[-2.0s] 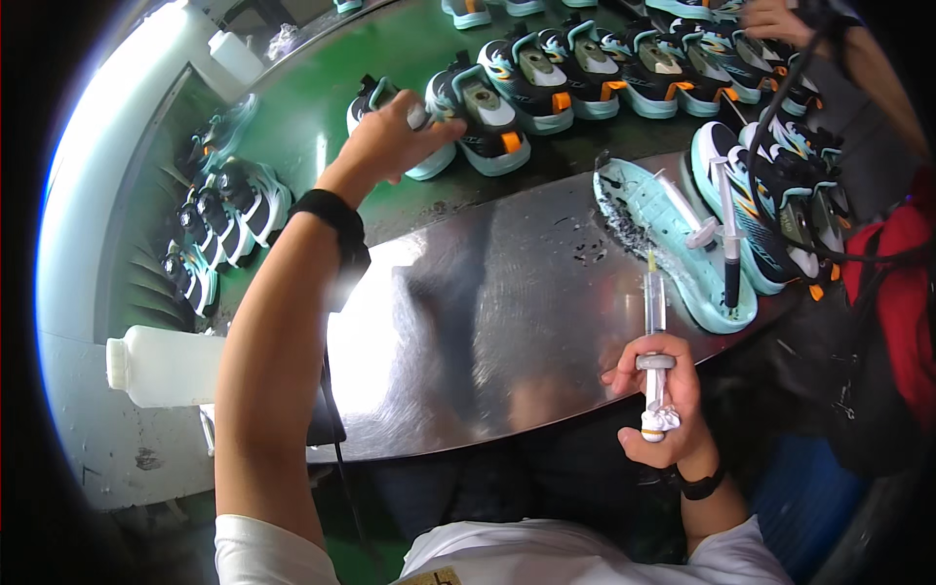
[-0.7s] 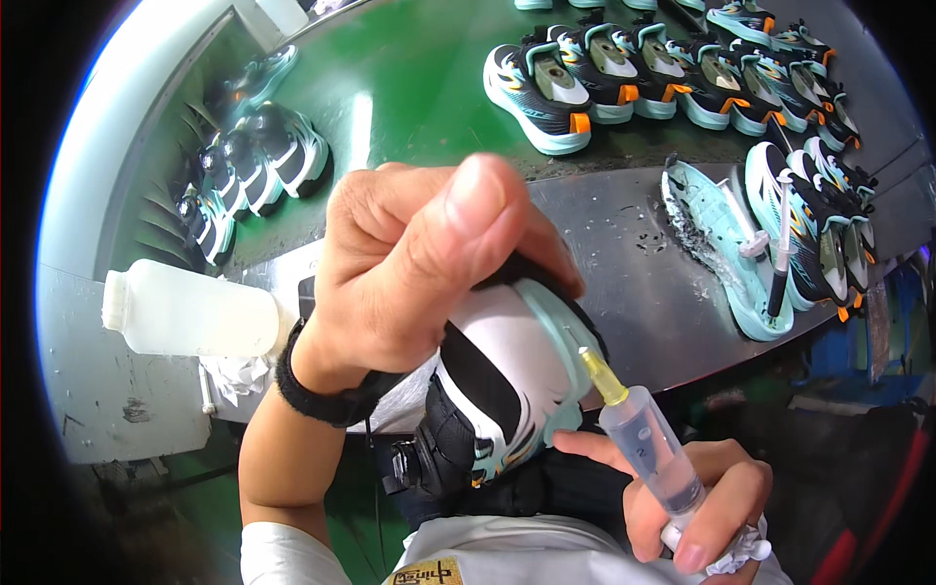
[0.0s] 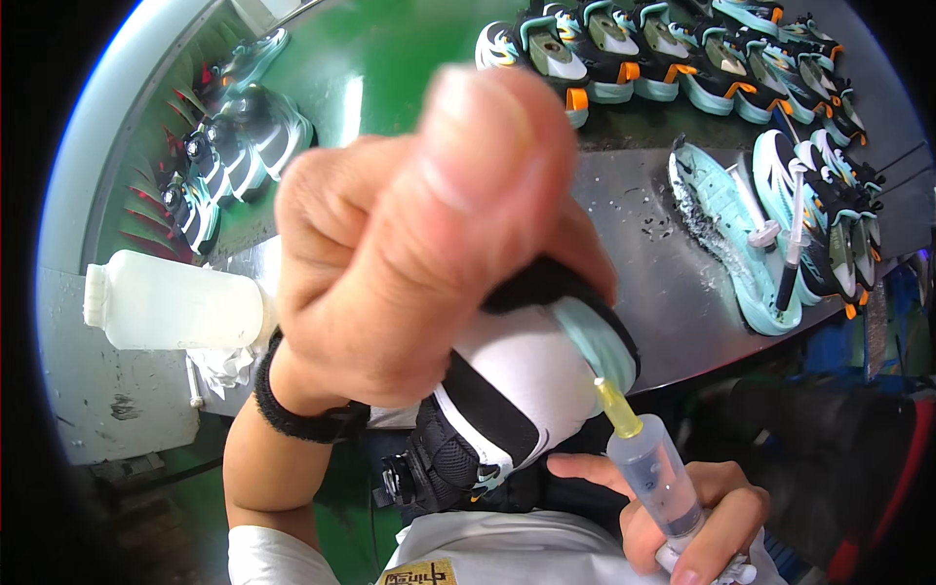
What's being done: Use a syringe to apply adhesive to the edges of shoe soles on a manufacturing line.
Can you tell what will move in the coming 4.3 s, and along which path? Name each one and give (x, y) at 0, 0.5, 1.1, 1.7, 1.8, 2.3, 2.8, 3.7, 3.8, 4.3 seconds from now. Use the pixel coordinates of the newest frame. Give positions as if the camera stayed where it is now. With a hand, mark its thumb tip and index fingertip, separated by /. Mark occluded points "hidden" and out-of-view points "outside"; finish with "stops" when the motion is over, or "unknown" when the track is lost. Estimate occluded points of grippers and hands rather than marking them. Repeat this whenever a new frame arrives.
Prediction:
syringe with yellow needle: (657, 477) (585, 450) (594, 472) (582, 439) (574, 442) (565, 454) (572, 461) (617, 516) (633, 525) (675, 516)
black and mint sneaker: (505, 388) (449, 306) (439, 345) (387, 408) (376, 407) (366, 428) (410, 399) (480, 394) (506, 395) (583, 384)
left hand: (378, 110)/(564, 261) (324, 83)/(450, 158) (271, 159)/(357, 172) (250, 358)/(283, 341) (257, 387)/(285, 368) (303, 488)/(318, 468) (405, 537)/(416, 490) (509, 520)/(514, 452) (541, 507)/(542, 436) (640, 455)/(633, 393)
right hand: outside/(703, 584) (639, 571)/(645, 521) (658, 553)/(646, 515) (673, 503)/(645, 458) (667, 505)/(642, 460) (643, 528)/(628, 487) (647, 535)/(625, 494) outside/(659, 565) outside/(668, 573) outside/(696, 566)

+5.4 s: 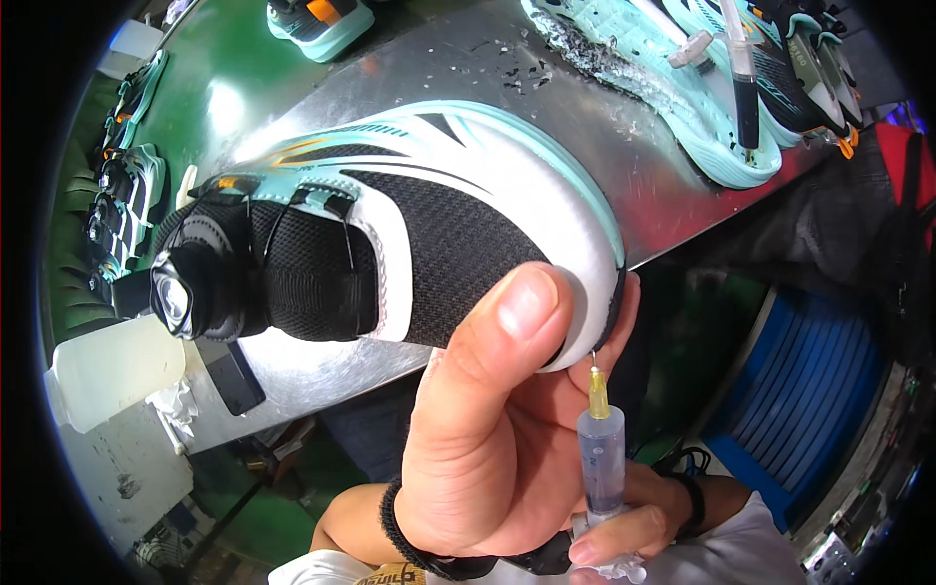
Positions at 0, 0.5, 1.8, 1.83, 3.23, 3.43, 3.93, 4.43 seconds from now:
syringe with yellow needle: (603, 465) (641, 415) (652, 150) (654, 150) (634, 267) (513, 444) (552, 441) (494, 361)
black and mint sneaker: (402, 234) (136, 221) (133, 184) (132, 186) (121, 230) stops
black and mint sneaker: (319, 25) (319, 25) (319, 25) (319, 25) (308, 256) (333, 300) (374, 274) (286, 242)
left hand: (495, 287)/(574, 233) (382, 183)/(449, 153) (161, 183)/(156, 186) (158, 187)/(154, 189) (146, 118)/(218, 39) (149, 430)/(179, 106) (239, 459)/(240, 109) (83, 192)/(189, 63)
right hand: (571, 568)/(574, 556) (599, 583)/(619, 523) (617, 326)/(636, 202) (616, 329)/(637, 205) (712, 570)/(705, 466) unknown

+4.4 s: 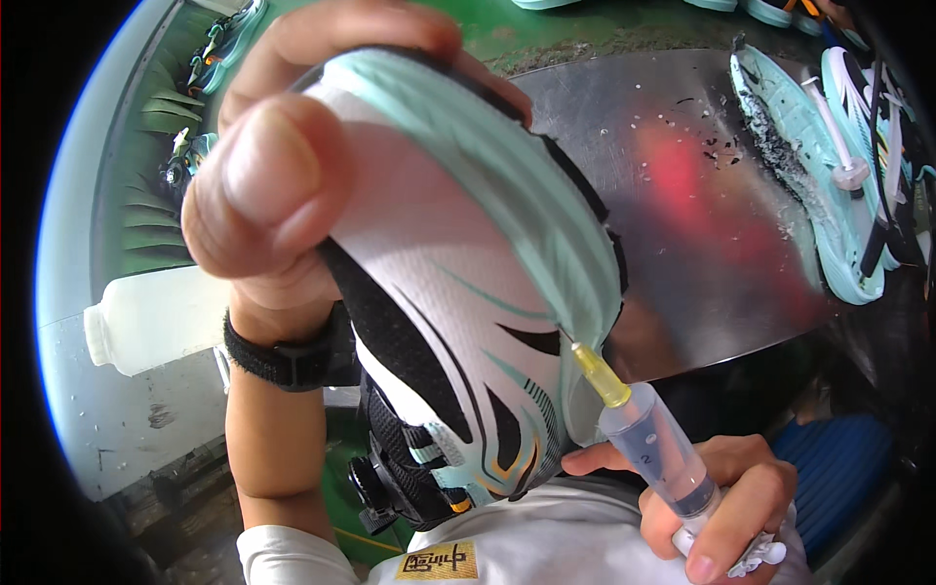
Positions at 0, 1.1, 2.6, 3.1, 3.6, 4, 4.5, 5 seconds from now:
syringe with yellow needle: (658, 450) (663, 468) (639, 450) (678, 500) (722, 531) (748, 511) (739, 490) (738, 489)
black and mint sneaker: (461, 285) (390, 451) (432, 336) (490, 342) (595, 322) (656, 311) (678, 261) (688, 258)
left hand: (158, 205)/(375, 25) (123, 363)/(157, 297) (463, 522)/(483, 451) (554, 535)/(589, 426) (690, 481)/(702, 374) (760, 442)/(773, 338) (813, 379)/(815, 320) (817, 339)/(826, 312)
right hand: outside/(719, 571) (760, 513)/(729, 499) (719, 544)/(709, 501) outside/(720, 560) outside outside/(759, 583) (672, 574)/(690, 558) (666, 570)/(702, 554)

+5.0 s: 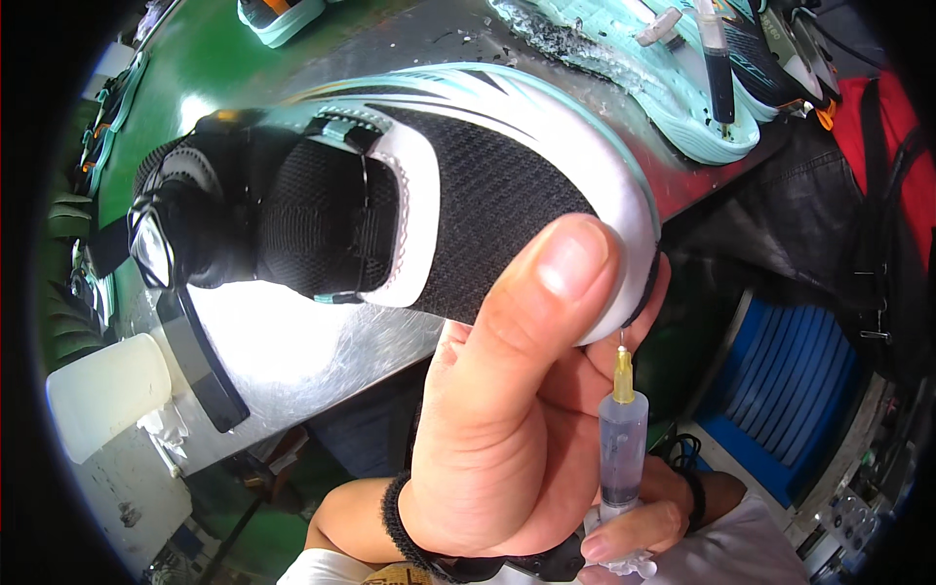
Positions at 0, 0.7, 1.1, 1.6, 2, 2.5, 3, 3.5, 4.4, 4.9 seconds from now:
syringe with yellow needle: (622, 450) (643, 292) (605, 151) (635, 155) (650, 148) (661, 252) (511, 537) (454, 432) (524, 386) (486, 364)
black and mint sneaker: (402, 205) hidden hidden (67, 216) (67, 216) (67, 216) (67, 216) hidden hidden hidden
black and mint sneaker: (281, 18) (281, 18) (281, 18) (269, 13) (298, 142) (309, 213) (286, 288) (223, 258) (294, 312) (284, 399)
left hand: (519, 220)/(602, 185) (187, 124)/(213, 125) (109, 162)/(96, 194) outside (169, 127)/(178, 146) (183, 5)/outside unknown
right hand: (567, 561)/(579, 546) (615, 508)/(639, 366) (593, 305)/(590, 180) (593, 307)/(625, 159) (665, 275)/(643, 173) outside/(757, 519) unknown

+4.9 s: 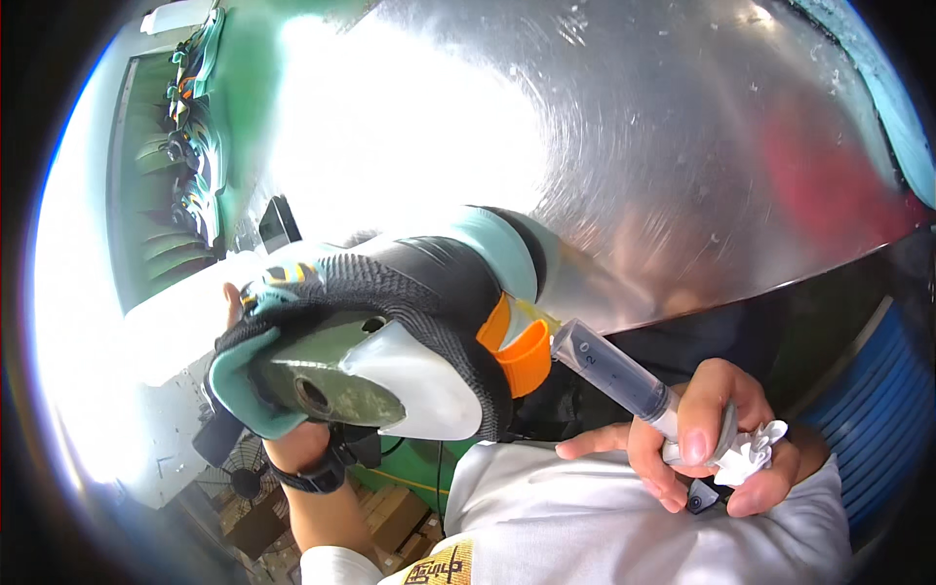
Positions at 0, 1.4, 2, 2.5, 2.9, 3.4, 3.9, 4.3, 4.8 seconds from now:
syringe with yellow needle: (613, 373) (660, 483) (696, 532) (760, 532) (780, 524) (763, 494) (759, 497) (865, 422) (873, 149)
black and mint sneaker: (383, 333) (443, 315) (513, 323) (732, 375) (796, 324) (846, 263) (916, 322) hidden (153, 110)
left hand: (268, 343)/(241, 290) (487, 499)/(535, 407) (547, 504)/(617, 369) (720, 513)/(781, 309) (788, 454)/(822, 283) (854, 388)/(860, 277) (898, 361)/(907, 304) outside/(527, 4) outside
right hand: (755, 495)/(699, 436) outside outside outside outside outside (693, 581)/(699, 564) (729, 555)/(805, 514) (828, 330)/(858, 200)

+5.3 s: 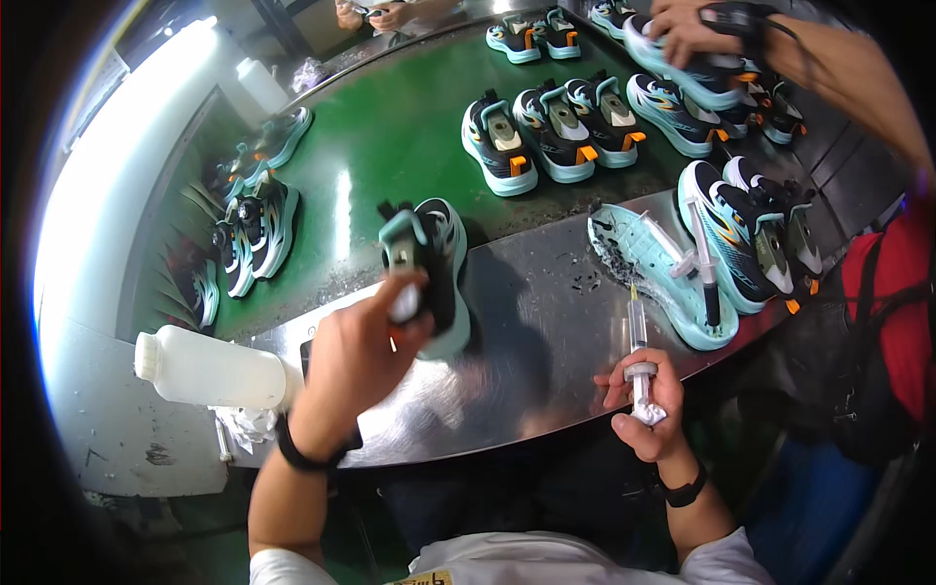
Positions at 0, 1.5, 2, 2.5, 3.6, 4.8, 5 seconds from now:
syringe with yellow needle: (639, 344) (541, 459) (524, 451) (571, 474) (538, 474) (591, 531) (620, 538)
black and mint sneaker: (427, 275) (428, 377) (418, 371) (416, 418) (377, 461) (458, 424) (491, 415)
left hand: (422, 323)/(417, 283) (360, 427)/(409, 311) (312, 292)/(366, 239) (334, 303)/(353, 269) (358, 530)/(348, 504) (508, 512)/(517, 464) (552, 487)/(567, 438)
right hand: (619, 418)/(627, 360) (578, 556)/(573, 519) (576, 526)/(566, 495) (631, 523)/(613, 493) (612, 522)/(577, 503) outside/(616, 563) outside/(643, 572)

